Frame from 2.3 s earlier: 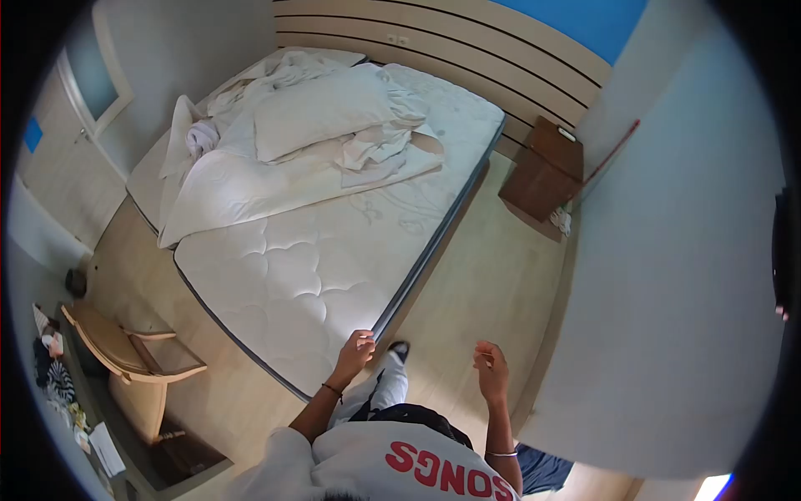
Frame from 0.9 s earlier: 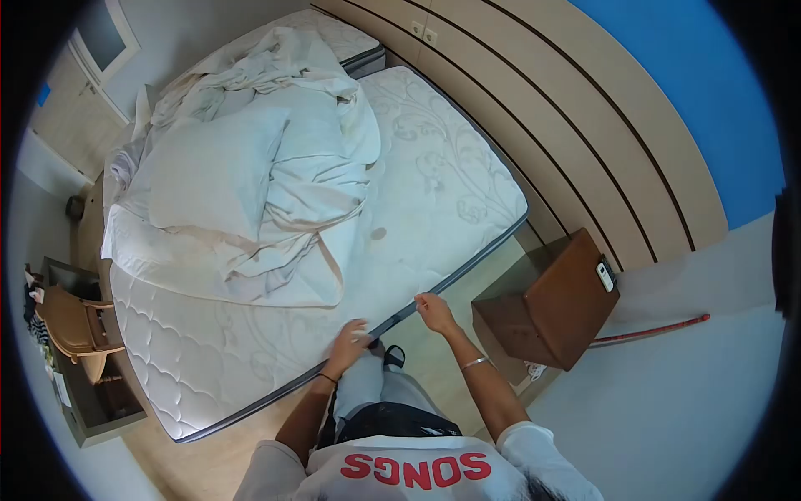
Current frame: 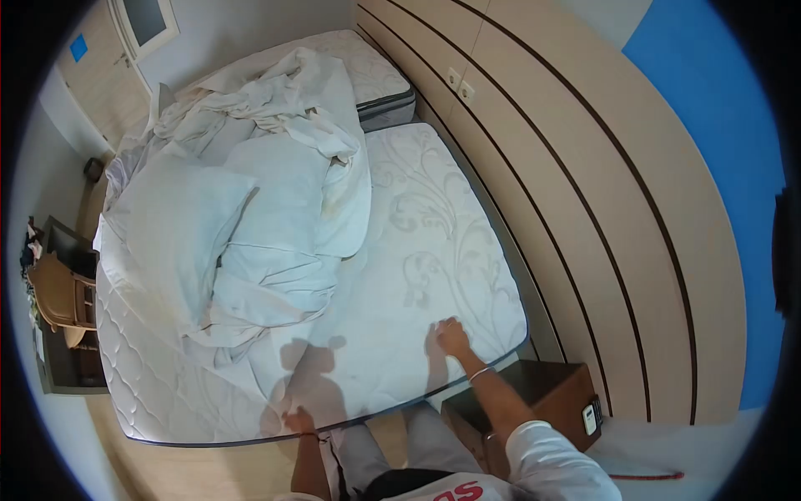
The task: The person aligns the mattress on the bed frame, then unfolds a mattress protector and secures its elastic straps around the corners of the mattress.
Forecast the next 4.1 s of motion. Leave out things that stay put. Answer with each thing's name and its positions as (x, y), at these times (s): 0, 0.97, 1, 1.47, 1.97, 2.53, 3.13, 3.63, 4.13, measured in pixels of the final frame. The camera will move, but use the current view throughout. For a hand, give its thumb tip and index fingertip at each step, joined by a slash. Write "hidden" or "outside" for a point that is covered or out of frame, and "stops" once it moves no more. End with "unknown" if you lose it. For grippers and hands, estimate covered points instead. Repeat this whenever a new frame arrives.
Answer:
white quilted mattress: (307, 301) (351, 245) (351, 243) (350, 254) (348, 252) (352, 237) (373, 281) (348, 345) (297, 374)
left hand: (303, 410)/(290, 407) (324, 395)/(318, 397) (325, 394)/(319, 396) (333, 413)/(324, 410) (322, 420)/(323, 416) (330, 387)/(334, 382) (321, 416)/(331, 415) (305, 427)/(309, 428) (274, 445)/(272, 444)
right hand: (439, 334)/(440, 327) (486, 261)/(505, 243) (486, 262)/(505, 244) (489, 257)/(508, 240) (502, 255)/(510, 258) (507, 249)/(510, 249) (503, 280)/(504, 271) (414, 406)/(418, 387) (386, 425)/(382, 404)

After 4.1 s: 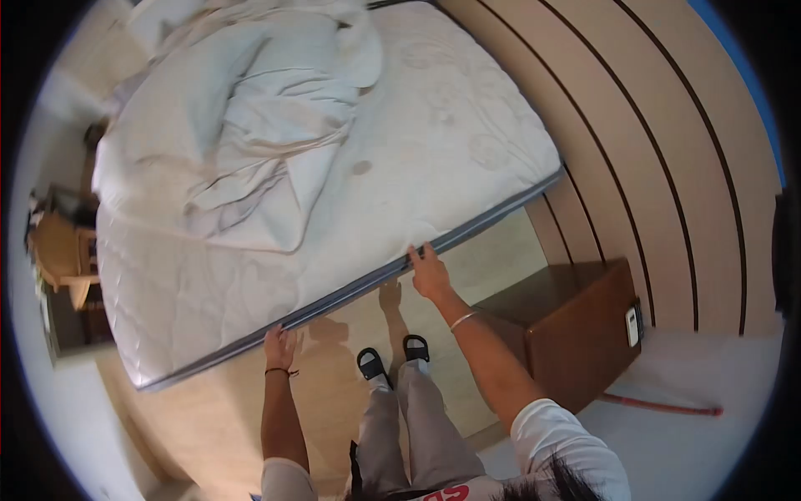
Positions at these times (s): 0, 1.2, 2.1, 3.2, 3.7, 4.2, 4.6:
white quilted mattress: (307, 188) (136, 247) (127, 228) (121, 234) (122, 248) (122, 248) (138, 233)
left hand: (279, 327)/(277, 327) (149, 334)/(139, 325) (117, 322)/(121, 328) (127, 340)/(121, 329) (107, 338)/(108, 323) (104, 289)/(109, 287) (103, 247)/(116, 257)
right hand: (417, 275)/(411, 246) (183, 310)/(180, 275) (184, 294)/(185, 264) (161, 328)/(161, 316) (119, 346)/(123, 334) (151, 366)/(158, 378) (137, 364)/(144, 365)

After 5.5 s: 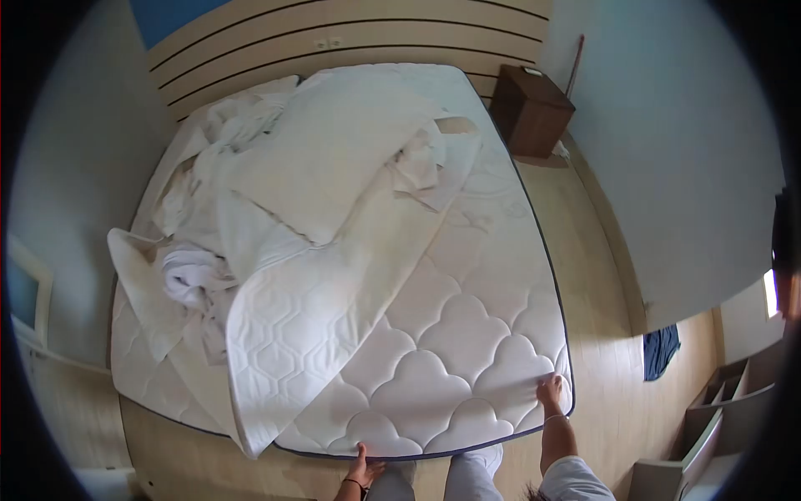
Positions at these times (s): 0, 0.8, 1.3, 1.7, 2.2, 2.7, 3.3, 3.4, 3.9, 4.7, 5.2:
white quilted mattress: (413, 244) (388, 217) stops
white quilted mattress: (194, 244) (194, 244) (194, 244) (194, 244) (194, 244) (152, 249) (167, 247) (167, 246) (138, 254) (293, 239) (293, 239)
white quilted mattress protector: (288, 294) (255, 333) (235, 200) stops
left hand: (356, 444)/(370, 452) (253, 453)/(247, 449) (165, 455)/(168, 451) (145, 437)/(145, 431) (117, 385)/(115, 379) (117, 343)/(120, 348) (111, 338)/(117, 346) (113, 340)/(119, 348) (111, 344)/(115, 347) (79, 307)/(83, 309) (91, 234)/(95, 239)
right hand: (538, 380)/(554, 372) (312, 418)/(313, 408) (209, 435)/(217, 425) (184, 417)/(188, 402) (146, 373)/(152, 359) (166, 369)/(185, 373) (185, 372)/(204, 377) (186, 372)/(205, 377) (147, 359)/(158, 357) (107, 329)/(117, 329) (119, 277)/(126, 292)

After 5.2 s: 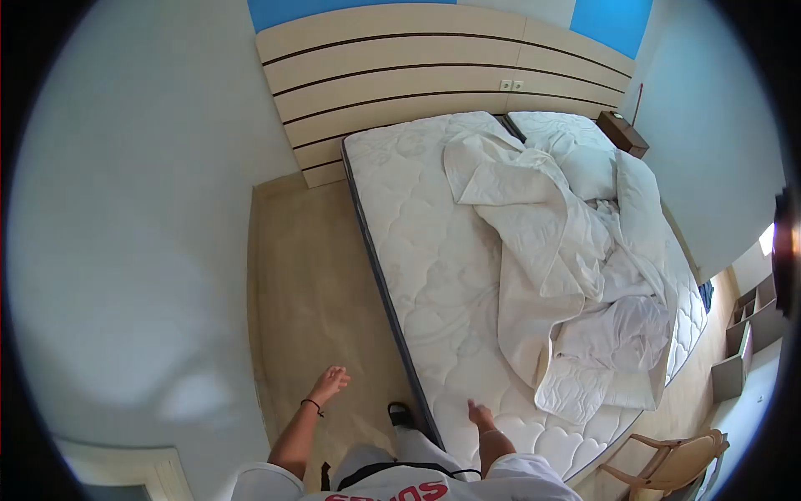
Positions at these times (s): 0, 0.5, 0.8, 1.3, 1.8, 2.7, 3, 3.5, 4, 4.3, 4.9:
white quilted mattress: (494, 276) (494, 276) (494, 276) (494, 276) (452, 155) (442, 148) (437, 144) (501, 300) stops
white quilted mattress protector: (551, 269) (551, 269) (551, 269) (551, 269) (551, 269) (551, 269) (551, 269) (551, 269) (551, 269) (551, 269) (559, 326)
left hand: (344, 368)/(345, 372) (308, 232)/(310, 240) (311, 178)/(311, 182) (341, 138)/(339, 143) (364, 141)/(359, 154) (362, 134)/(360, 145) (354, 122)/(354, 125) (367, 148)/(369, 148) (402, 214)/(398, 214) (440, 284)/(433, 283) (541, 350)/(531, 357)
right hand: (466, 398)/(473, 409) (392, 260)/(392, 261) (372, 208)/(378, 204) (378, 172)/(392, 173) (376, 167)/(392, 175) (374, 167)/(393, 175) (372, 153)/(383, 157) (368, 205)/(374, 211) (356, 281)/(360, 286) (393, 340)/(393, 345) outside

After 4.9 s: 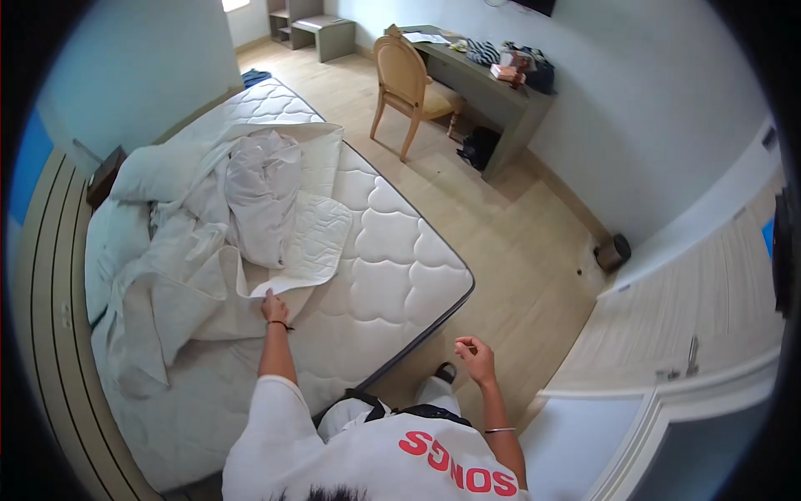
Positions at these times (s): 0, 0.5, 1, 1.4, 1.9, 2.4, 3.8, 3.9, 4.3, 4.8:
white quilted mattress protector: (244, 276) (303, 253) (334, 217) (335, 193) (311, 200) (313, 214) (376, 221) (371, 218) (356, 221) (382, 230)
left hand: (270, 290)/(280, 297) (354, 321)/(365, 324) (359, 275)/(372, 276) (360, 246)/(374, 245) (351, 228)/(363, 225) (361, 259)/(366, 264) (437, 302)/(434, 309) (440, 302)/(439, 309) (461, 299)/(464, 303) (494, 286)/(493, 286)
right hand: (460, 344)/(459, 342) (515, 244)/(511, 245) (492, 183)/(489, 184) (433, 204)/(419, 200) (381, 227)/(370, 234) (377, 202)/(377, 207) (499, 257)/(495, 254) (497, 259)/(494, 256) (495, 257)/(487, 263) (508, 282)/(491, 287)

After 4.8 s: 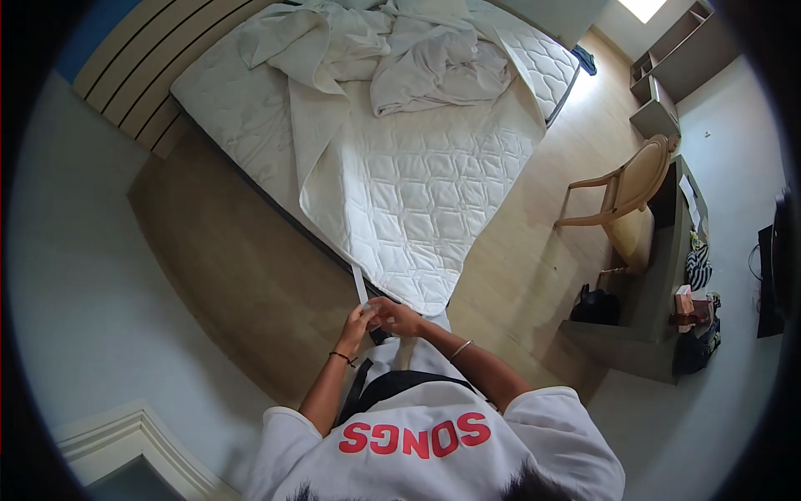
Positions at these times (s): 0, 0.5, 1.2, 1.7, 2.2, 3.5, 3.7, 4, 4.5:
white quilted mattress: (350, 138) (350, 138) (350, 138) (385, 205) (358, 133) stops
white quilted mattress protector: (400, 157) (401, 165) (400, 205) (411, 218) (415, 149) (415, 149) (415, 149) (415, 149) (304, 65)
left hand: (374, 309)/(375, 310) (374, 324)/(373, 332) (376, 310)/(376, 313) (375, 296)/(374, 294) (374, 325)/(372, 322) (222, 204)/(225, 203) (202, 188)/(205, 187) (181, 166)/(185, 165) (166, 124)/(169, 124)
right hand: (382, 327)/(373, 307) (444, 355)/(435, 341) (417, 326)/(410, 313) (420, 306)/(417, 295) (414, 334)/(420, 320) (317, 185)/(328, 180) (308, 163)/(323, 156) (296, 127)/(312, 122) (297, 77)/(314, 76)

